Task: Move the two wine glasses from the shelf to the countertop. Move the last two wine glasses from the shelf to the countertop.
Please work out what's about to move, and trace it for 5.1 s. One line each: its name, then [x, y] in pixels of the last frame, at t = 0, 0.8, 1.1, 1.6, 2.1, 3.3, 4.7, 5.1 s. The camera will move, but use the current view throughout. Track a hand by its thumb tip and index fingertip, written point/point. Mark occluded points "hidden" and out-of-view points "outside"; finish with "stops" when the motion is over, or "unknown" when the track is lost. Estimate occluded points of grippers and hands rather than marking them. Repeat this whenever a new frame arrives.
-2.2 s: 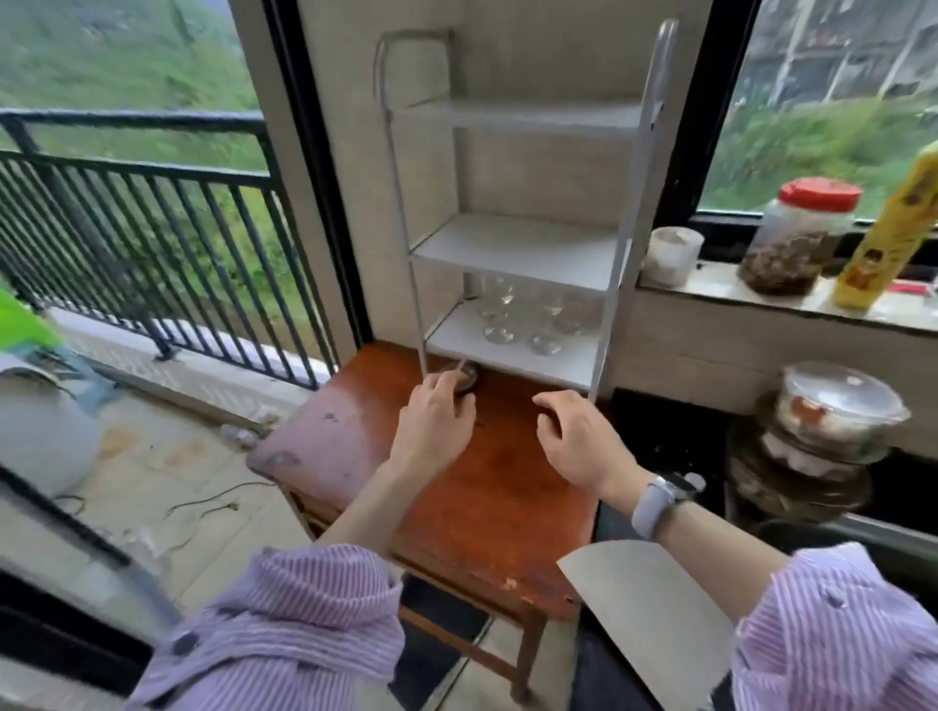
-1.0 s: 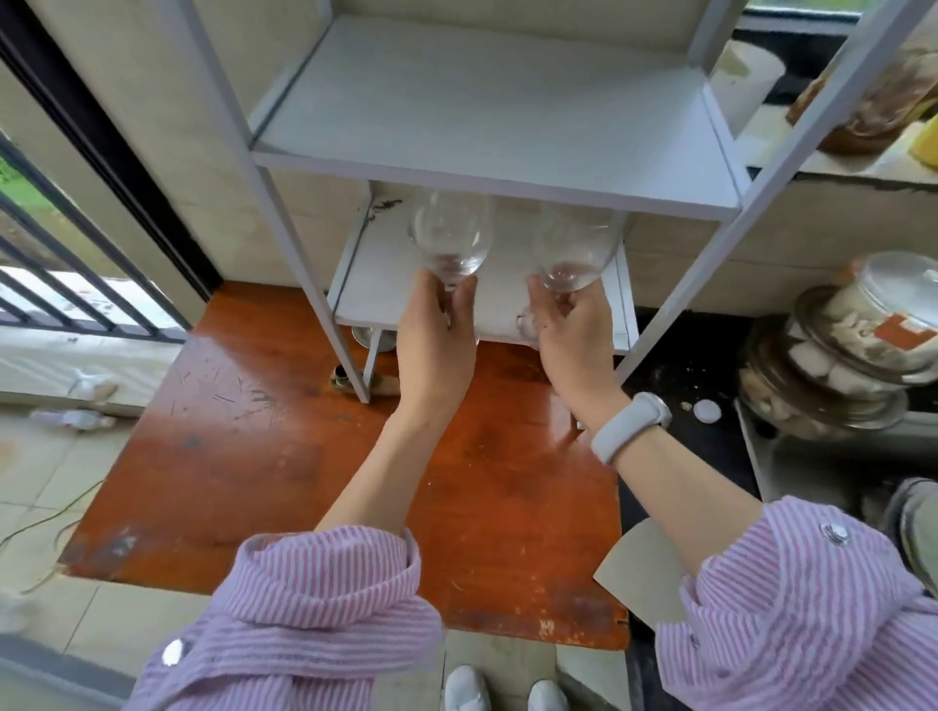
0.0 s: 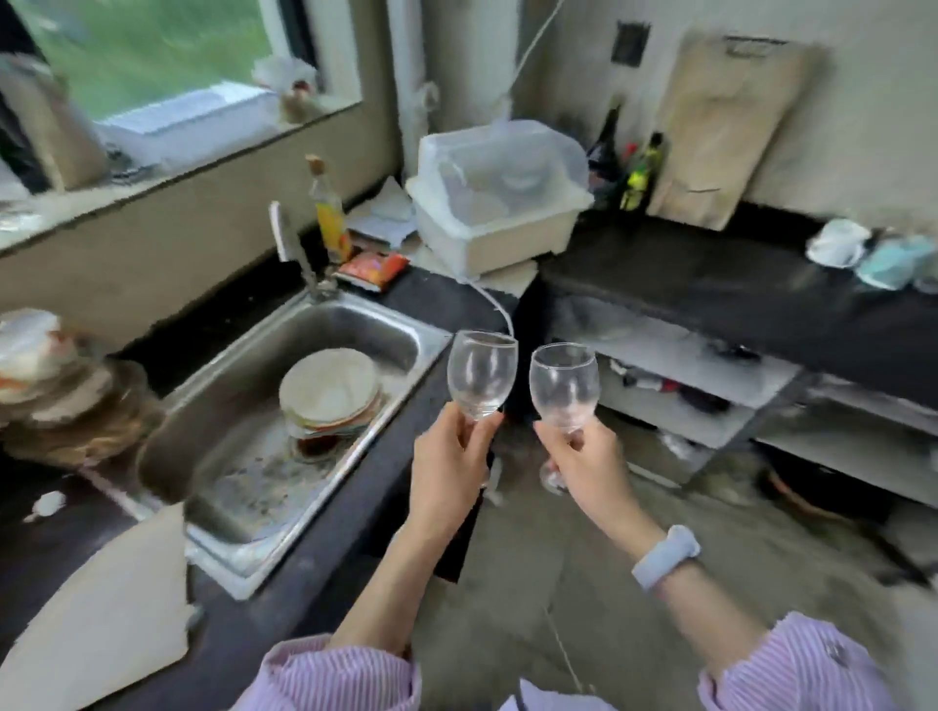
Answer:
clear wine glass: [481, 390] [894, 264] [886, 248] [865, 252] [839, 256] stops
clear wine glass: [563, 402] outside outside [911, 271] [882, 268] hidden hidden hidden
left hand: [480, 412]/[466, 441] [882, 284]/[878, 293] [877, 266]/[879, 273] [854, 266]/[853, 270] [830, 272]/[835, 271] [671, 259]/[654, 253] outside outside
right hand: [523, 426]/[532, 434] [932, 315]/[932, 327] [931, 299]/[932, 304] [888, 282]/[891, 289] [860, 278]/[862, 280] [705, 247]/[687, 244] outside outside

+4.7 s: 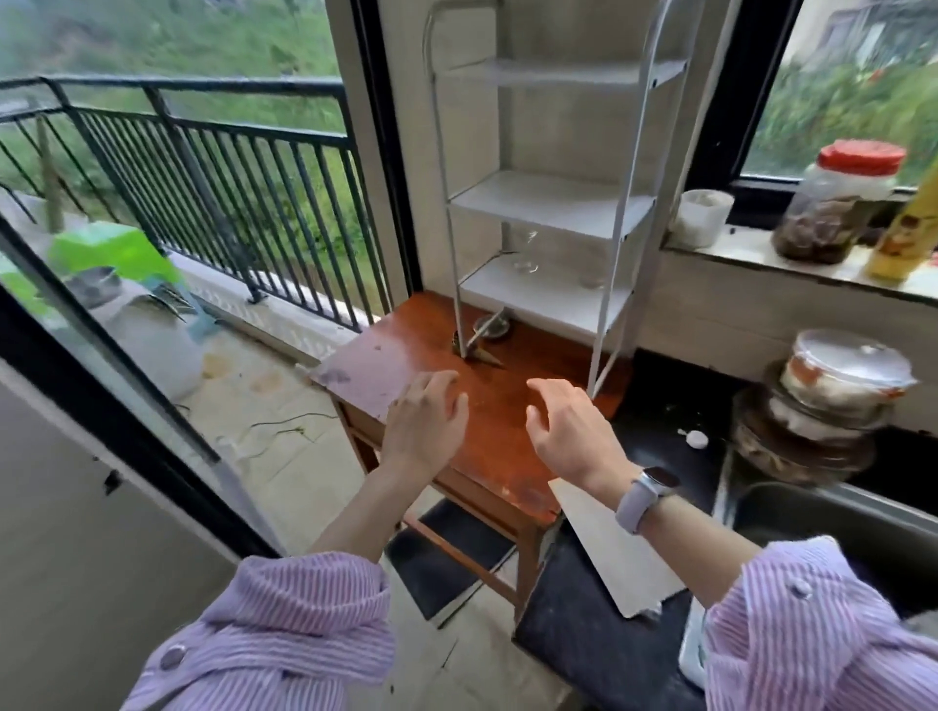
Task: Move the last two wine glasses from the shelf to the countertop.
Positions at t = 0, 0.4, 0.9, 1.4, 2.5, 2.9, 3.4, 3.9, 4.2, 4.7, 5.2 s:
clear wine glass: [523, 243] [523, 243] [523, 243] [524, 237] [771, 556] hidden hidden hidden hidden hidden hidden
clear wine glass: [595, 259] [595, 259] [595, 259] [593, 252] outside hidden hidden hidden hidden hidden hidden
left hand: [461, 391]/[458, 372] [491, 323]/[489, 310] [525, 284]/[517, 258] [532, 247]/[528, 239] [778, 604]/[739, 609] unknown
right hand: [528, 403]/[529, 375] [527, 338]/[532, 316] [564, 289]/[582, 273] [581, 266]/[586, 264] outside unknown

